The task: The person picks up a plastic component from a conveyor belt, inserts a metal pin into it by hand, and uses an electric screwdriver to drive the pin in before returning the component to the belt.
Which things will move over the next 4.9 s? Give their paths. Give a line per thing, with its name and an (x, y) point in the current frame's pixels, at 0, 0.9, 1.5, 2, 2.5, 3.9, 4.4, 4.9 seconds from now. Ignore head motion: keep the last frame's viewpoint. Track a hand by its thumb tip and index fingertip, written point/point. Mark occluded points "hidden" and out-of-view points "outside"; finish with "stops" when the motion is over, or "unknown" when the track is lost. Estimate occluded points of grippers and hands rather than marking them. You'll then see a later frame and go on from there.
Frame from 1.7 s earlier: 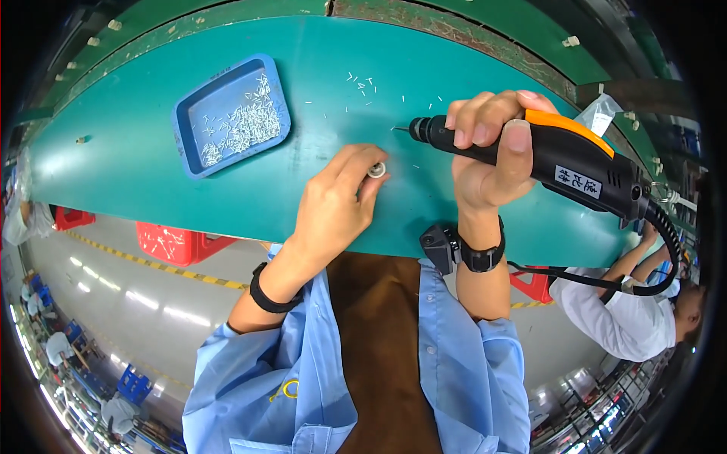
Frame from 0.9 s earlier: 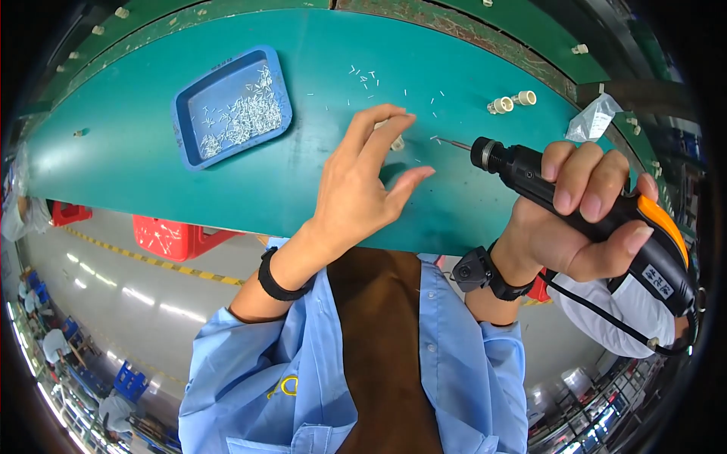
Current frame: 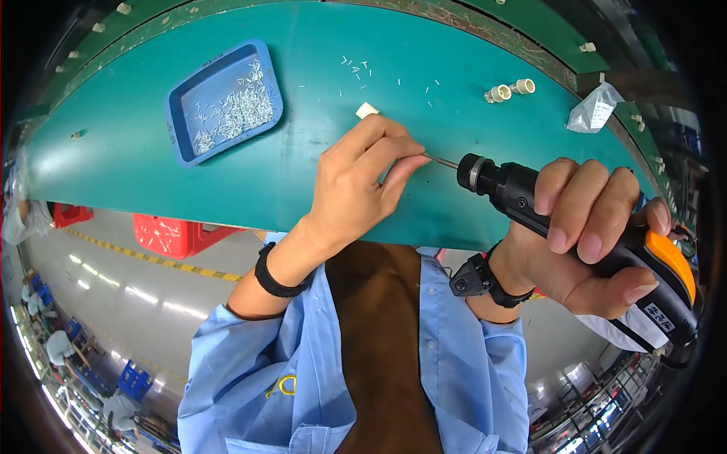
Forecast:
black and orange electric screwdriver: (585, 230) (609, 227) (613, 234) (609, 231) (646, 207) (619, 208) (610, 230) (613, 213)
cream plastic socket sleeve: (367, 111) (367, 111) (380, 122) (392, 132) hidden (392, 127) stops
cream socket core with metal contacts: (389, 129) (389, 129) hidden hidden hidden (363, 147) (371, 149) (358, 145)
small metal pin: (427, 155) (476, 154) (496, 164) (484, 160) (539, 130) (514, 152) hidden hidden
left hand: (417, 157)/(415, 151) (370, 131)/(361, 127) (387, 142)/(382, 143) (393, 150)/(388, 148) (449, 128)/(461, 110) (361, 157)/(359, 140) (371, 158)/(368, 140) (363, 155)/(361, 135)
right hand: (642, 318)/(665, 218) (633, 259)/(649, 170) (634, 283)/(655, 195) (641, 271)/(656, 188) (673, 241)/(683, 179) (641, 263)/(656, 161) (627, 259)/(652, 228) (412, 143)/(412, 109)

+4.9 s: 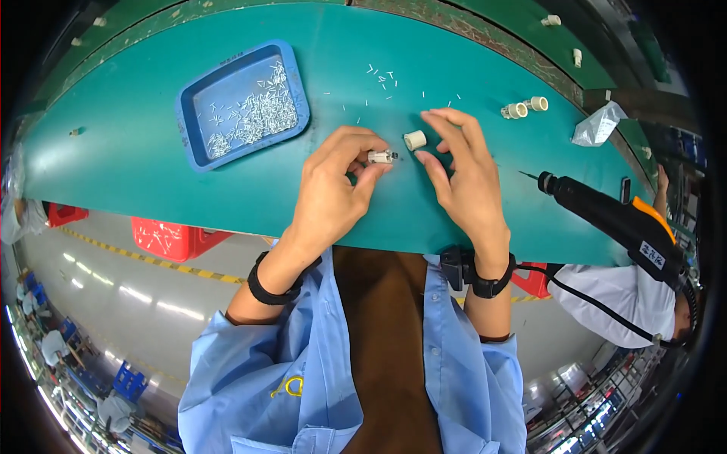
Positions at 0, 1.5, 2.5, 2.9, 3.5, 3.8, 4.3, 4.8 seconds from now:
cream plastic socket sleeve: (415, 140) (433, 169) (435, 176) (452, 212) (447, 221) (445, 217) (441, 216) (450, 213)
cream socket core with metal contacts: (382, 157) (412, 169) (434, 188) (448, 209) (443, 219) stops
cream plastic socket assembly: hidden hidden (555, 7) (555, 7) (565, 73) (566, 103) (556, 106) (558, 104)
left hand: (383, 166)/(384, 146) (410, 176)/(417, 157) (458, 199)/(470, 152) (532, 18)/outside (537, 28)/(541, 25) (550, 96)/(555, 98) (531, 98)/(544, 104) (500, 48)/(509, 26)
right hand: (431, 155)/(434, 122) (437, 176)/(440, 162) (432, 191)/(434, 157) (442, 217)/(458, 197) (439, 225)/(454, 209) (439, 221)/(452, 206) (436, 219)/(448, 202) (441, 219)/(454, 202)

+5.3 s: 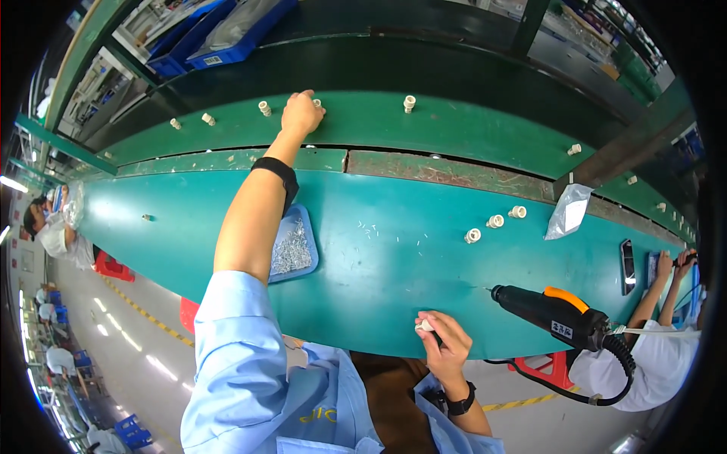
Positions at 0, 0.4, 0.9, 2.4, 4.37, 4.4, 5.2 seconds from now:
black and orange electric screwdriver: (553, 314) (553, 314) (553, 314) (553, 314) (446, 276) (446, 276) (452, 274)
cream plastic socket sleeve: (427, 326) (425, 325) (428, 322) (406, 277) stops
cream socket core with metal contacts: (418, 328) (417, 327) (419, 325) (399, 277) stops
cream plastic socket assembly: (317, 104) (370, 107) (455, 204) stops
left hand: (319, 102)/(310, 93) (372, 119)/(367, 116) (449, 211)/(451, 199) (401, 287)/(401, 271) (410, 286)/(406, 273) stops
right hand: (422, 328)/(428, 315) (421, 328)/(427, 314) (424, 325)/(428, 311) (492, 360)/(545, 334) (414, 274)/(415, 232) (412, 272)/(414, 233) (444, 266)/(440, 236)

